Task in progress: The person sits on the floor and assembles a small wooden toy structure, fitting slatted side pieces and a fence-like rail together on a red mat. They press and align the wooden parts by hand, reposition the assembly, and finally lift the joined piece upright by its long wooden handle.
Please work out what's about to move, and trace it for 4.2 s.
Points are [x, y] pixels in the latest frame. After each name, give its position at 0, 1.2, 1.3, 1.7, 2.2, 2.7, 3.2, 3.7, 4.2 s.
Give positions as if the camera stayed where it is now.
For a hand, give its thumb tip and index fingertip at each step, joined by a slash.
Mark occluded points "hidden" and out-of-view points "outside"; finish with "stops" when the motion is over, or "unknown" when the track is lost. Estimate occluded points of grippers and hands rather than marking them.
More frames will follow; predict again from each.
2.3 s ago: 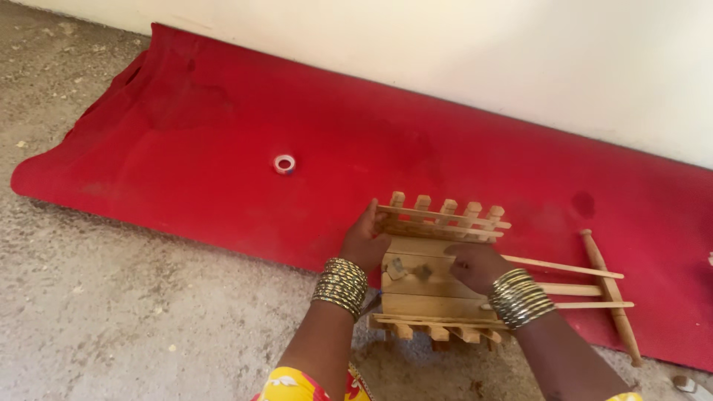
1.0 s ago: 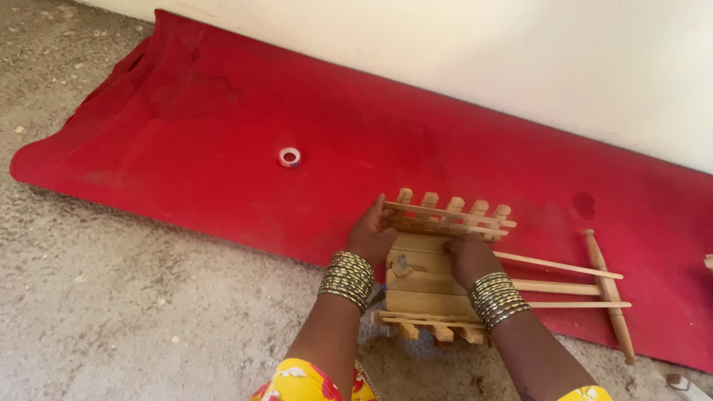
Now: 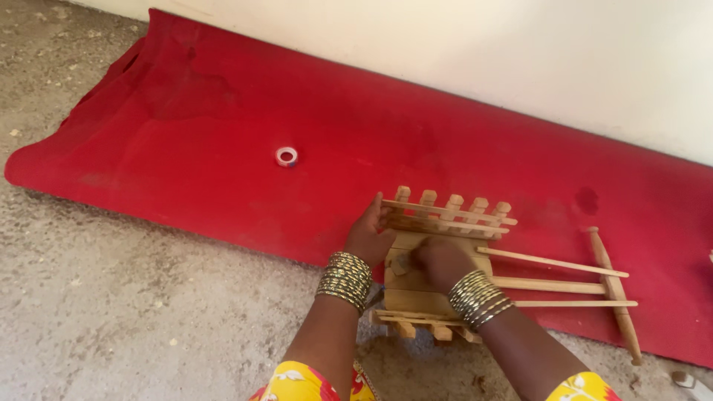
wooden toy cart with slatted rails: [437, 273] [436, 276] [434, 276] [432, 272] [421, 266] stops
left hand: [392, 230]/[377, 191] [398, 233]/[379, 189] [395, 232]/[377, 191] [398, 245]/[387, 200] [367, 269]/[362, 251] [356, 268]/[358, 259] [347, 266]/[357, 258] [350, 269]/[352, 265] [379, 241]/[370, 237]
right hand: [416, 262]/[412, 259] [459, 271]/[455, 272] [436, 270]/[431, 268] [479, 275]/[477, 276] [491, 303]/[485, 293] [523, 307]/[519, 292] [499, 306]/[492, 298] [487, 310]/[472, 297] [533, 301]/[523, 299]

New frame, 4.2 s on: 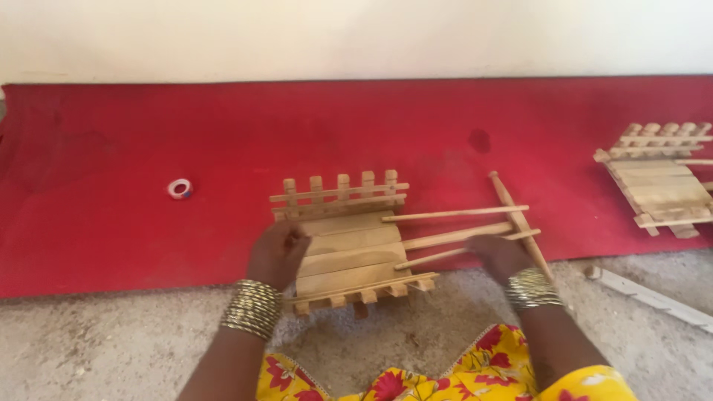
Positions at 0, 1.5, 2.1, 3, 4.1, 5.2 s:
wooden toy cart with slatted rails: [350, 251] [348, 251] [346, 250] [344, 250] [334, 254] [340, 255]
left hand: [308, 239]/[300, 238] [402, 271]/[396, 268] [399, 273]/[393, 270] [395, 272]/[387, 269] [377, 277]/[369, 276] [389, 277]/[382, 276]
right hand: [476, 246]/[469, 248] [503, 244]/[483, 232] [432, 269]/[415, 258] [447, 260]/[440, 256] [415, 265]/[417, 258] [478, 259]/[464, 250]

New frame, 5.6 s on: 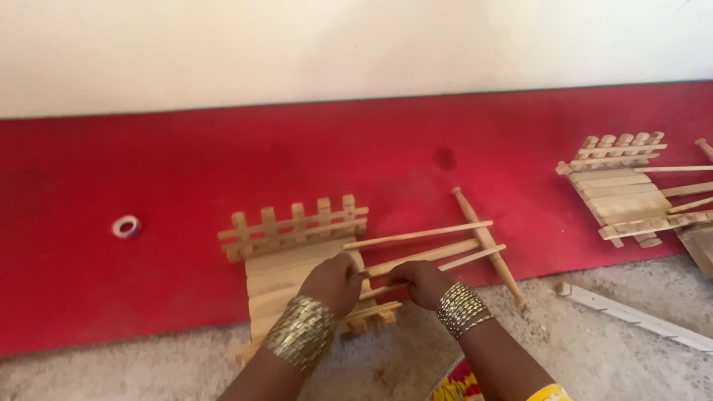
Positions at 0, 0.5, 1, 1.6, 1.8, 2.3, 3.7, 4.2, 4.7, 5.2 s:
wooden toy cart with slatted rails: [304, 284] [300, 283] [301, 289] [305, 289] [303, 289] [297, 289] [302, 283] [313, 278] [334, 278] [344, 278]
small grey sandpaper scrap: hidden hidden hidden hidden hidden hidden hidden [298, 306] [304, 278] [318, 279]
left hand: [362, 275]/[352, 280] [356, 249]/[356, 249] [353, 251]/[356, 248] [352, 253]/[354, 245] [352, 252]/[353, 246] [345, 251]/[347, 244] [350, 255]/[350, 242] [296, 307]/[302, 303] [308, 286]/[300, 280] [323, 284]/[315, 281]
right hand: [403, 287]/[390, 282] [380, 243]/[368, 238] [393, 247]/[384, 241] [450, 236]/[447, 232] [445, 235]/[435, 229] [410, 248]/[390, 231] [393, 244]/[383, 232] [398, 239]/[379, 225] [369, 255]/[365, 250] [339, 261]/[339, 262]

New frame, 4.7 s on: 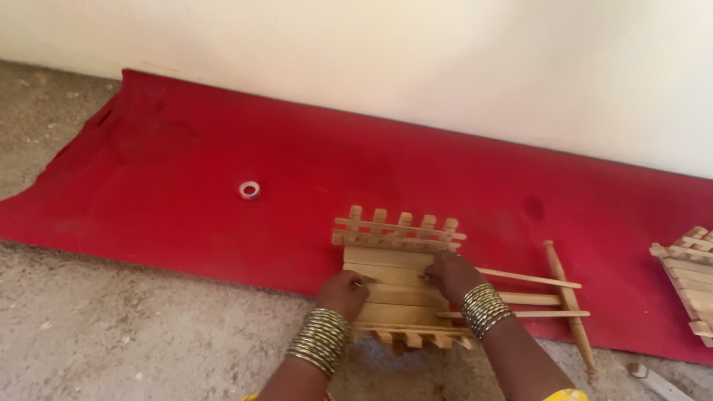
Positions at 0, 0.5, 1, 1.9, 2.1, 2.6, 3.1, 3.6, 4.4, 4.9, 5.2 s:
wooden toy cart with slatted rails: [396, 287] [407, 290] [409, 290] [404, 289] [405, 290] [407, 291] [407, 292] [406, 290] [408, 291] stops
small grey sandpaper scrap: [365, 280] [379, 284] [384, 281] [377, 279] [377, 278] [377, 276] [370, 272] [366, 267] stops
left hand: [368, 288]/[360, 280] [384, 290]/[375, 285] [390, 286]/[378, 285] [380, 280]/[370, 279] [373, 280]/[370, 275] [378, 276]/[372, 278] [374, 272]/[369, 269] [370, 269]/[367, 268] [373, 266]/[372, 265] [370, 263]/[370, 267] [375, 266]/[374, 267]
right hand: [429, 277]/[425, 271] [400, 274]/[399, 275] [424, 277]/[425, 276] [421, 257]/[417, 251] [372, 269]/[372, 262] [433, 258]/[436, 261] [420, 259]/[417, 257] [391, 276]/[390, 277] [419, 291]/[418, 288] [373, 298]/[377, 296] [445, 299]/[446, 300]

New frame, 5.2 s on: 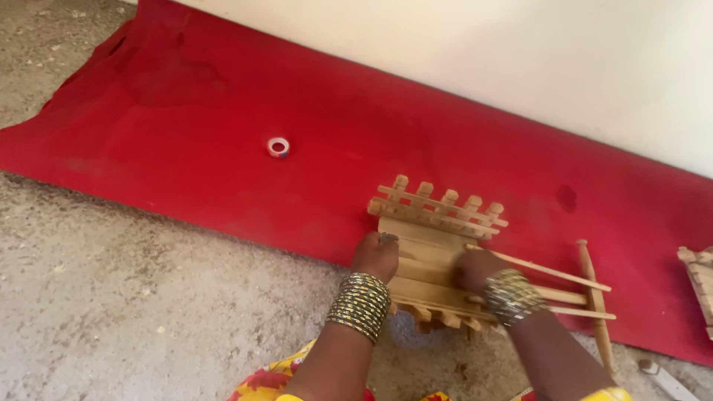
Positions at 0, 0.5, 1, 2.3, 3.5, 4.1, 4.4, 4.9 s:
small grey sandpaper scrap: [388, 238] [385, 239] [387, 239] [385, 240] [389, 239] [392, 240] [390, 241] [405, 250]
left hand: [394, 239]/[390, 240] [391, 241]/[388, 246] [394, 240]/[388, 242] [389, 240]/[381, 242] [396, 238]/[389, 239] [397, 246]/[395, 242] [396, 247]/[396, 244] [416, 255]/[414, 251]
right hand: [457, 278]/[457, 280] [403, 287]/[407, 286] [449, 297]/[444, 291] [391, 289]/[392, 288] [429, 279]/[431, 279] [438, 297]/[432, 295] [387, 285]/[381, 289] [421, 296]/[406, 289]

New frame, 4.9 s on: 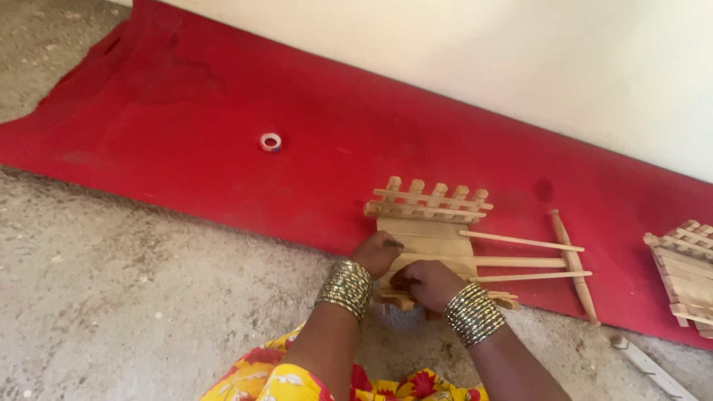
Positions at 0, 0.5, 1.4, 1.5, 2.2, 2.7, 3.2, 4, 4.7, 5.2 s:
wooden toy cart with slatted rails: [424, 254] [418, 251] [431, 241] stops
small grey sandpaper scrap: [393, 243] [380, 268] [393, 250] [392, 250] [391, 249] [394, 249] [393, 248] hidden hidden hidden
left hand: [404, 246]/[403, 244] [388, 262]/[387, 262] [403, 248]/[406, 244] [403, 248]/[405, 244] [403, 246]/[405, 243] [404, 246]/[406, 244] [405, 246]/[408, 242] [399, 259]/[397, 258] [408, 298]/[421, 283] [399, 291]/[384, 278]
right hand: [409, 286]/[396, 280] [444, 279]/[442, 278] [469, 293]/[466, 284] [466, 295]/[467, 287] [451, 292]/[451, 281] [433, 290]/[433, 282] [435, 290]/[435, 281] [404, 293]/[403, 287] [468, 280]/[463, 262] [474, 277]/[470, 267]

